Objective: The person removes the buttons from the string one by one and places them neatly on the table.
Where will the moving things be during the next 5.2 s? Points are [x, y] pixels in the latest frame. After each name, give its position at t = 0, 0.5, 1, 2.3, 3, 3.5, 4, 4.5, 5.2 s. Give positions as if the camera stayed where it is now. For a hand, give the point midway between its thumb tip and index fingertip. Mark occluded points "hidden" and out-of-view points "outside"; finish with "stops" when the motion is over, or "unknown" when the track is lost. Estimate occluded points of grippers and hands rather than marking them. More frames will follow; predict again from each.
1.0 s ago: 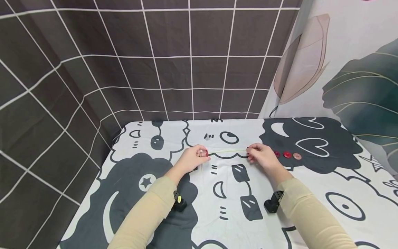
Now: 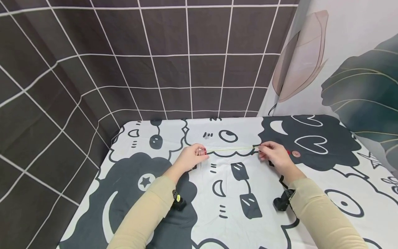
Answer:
light green string with buttons: [226, 149] [227, 150] [225, 156] [225, 156] [225, 156] [224, 157] [224, 157] [223, 156] [217, 154]
dark red button: [259, 149] [265, 150] [271, 152] [278, 157] [278, 157] [277, 155] [277, 157] stops
right hand: [263, 147] [269, 148] [275, 150] [282, 159] [281, 160] [280, 157] [268, 152] [246, 148] [230, 148]

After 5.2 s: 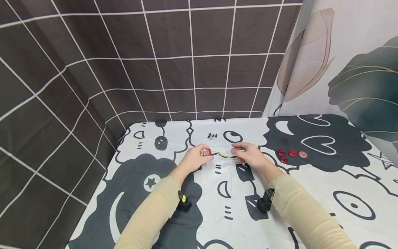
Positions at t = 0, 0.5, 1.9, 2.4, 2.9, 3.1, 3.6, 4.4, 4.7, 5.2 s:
light green string with buttons: [221, 155] [218, 153] [207, 153] [207, 154] [208, 154] [209, 154] [211, 154] [214, 153] [215, 154] [218, 153]
bright red button: [210, 152] [210, 152] [211, 153] [212, 154] [214, 153] [216, 153] [220, 152] [225, 152] [227, 153] [234, 152]
right hand: [235, 149] [228, 151] [213, 154] [212, 154] [215, 155] [217, 154] [221, 154] [225, 155] [228, 154] [236, 153]

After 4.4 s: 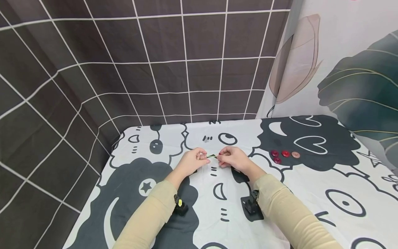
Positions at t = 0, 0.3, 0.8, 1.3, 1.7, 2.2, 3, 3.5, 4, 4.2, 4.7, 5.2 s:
light green string with buttons: [210, 156] [210, 156] [213, 155] [216, 155] [218, 154] [221, 154] [225, 154] [226, 153] [225, 160] stops
bright red button: [220, 154] [222, 155] [229, 154] [236, 153] [240, 153] [245, 152] [254, 151] [262, 150] [272, 151] [275, 152] [286, 153] [289, 157]
right hand: [220, 158] [223, 156] [231, 155] [238, 154] [242, 153] [248, 152] [259, 150] [266, 150] [276, 150] [280, 151] [287, 154] [291, 160]

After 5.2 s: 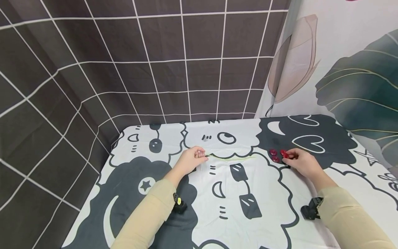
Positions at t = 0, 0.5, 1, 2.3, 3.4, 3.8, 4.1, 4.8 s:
light green string with buttons: [224, 158] [224, 159] [225, 159] [223, 159] [215, 155] [209, 155] [206, 155] [200, 155]
right hand: [289, 158] [290, 161] [290, 159] [262, 152] [226, 151] [218, 152] [214, 152] [206, 155]

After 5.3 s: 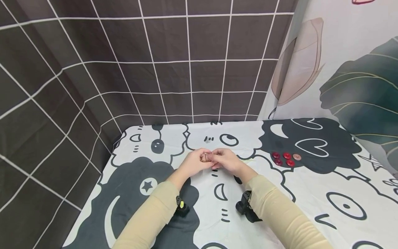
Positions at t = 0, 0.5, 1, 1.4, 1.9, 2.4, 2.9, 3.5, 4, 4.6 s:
light green string with buttons: [205, 158] [206, 158] [208, 159] [211, 157] [213, 156] [218, 155] [221, 154] [224, 154] [227, 153] [228, 153]
pink button: [210, 157] [211, 157] [214, 158] [219, 157] [227, 155] [238, 154] [243, 152] [252, 152] [259, 152] [264, 153]
right hand: [211, 158] [214, 158] [216, 159] [221, 158] [229, 156] [240, 154] [246, 152] [255, 153] [261, 152] [267, 152]

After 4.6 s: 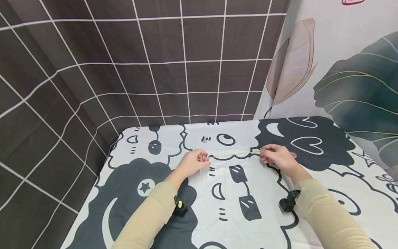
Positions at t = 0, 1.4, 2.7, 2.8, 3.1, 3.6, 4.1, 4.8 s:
light green string with buttons: [225, 153] [226, 160] [226, 161] [226, 161] [225, 161] [226, 161] [220, 160] [206, 158]
pink button: [261, 151] [292, 154] [296, 160] stops
right hand: [264, 151] [295, 152] unknown

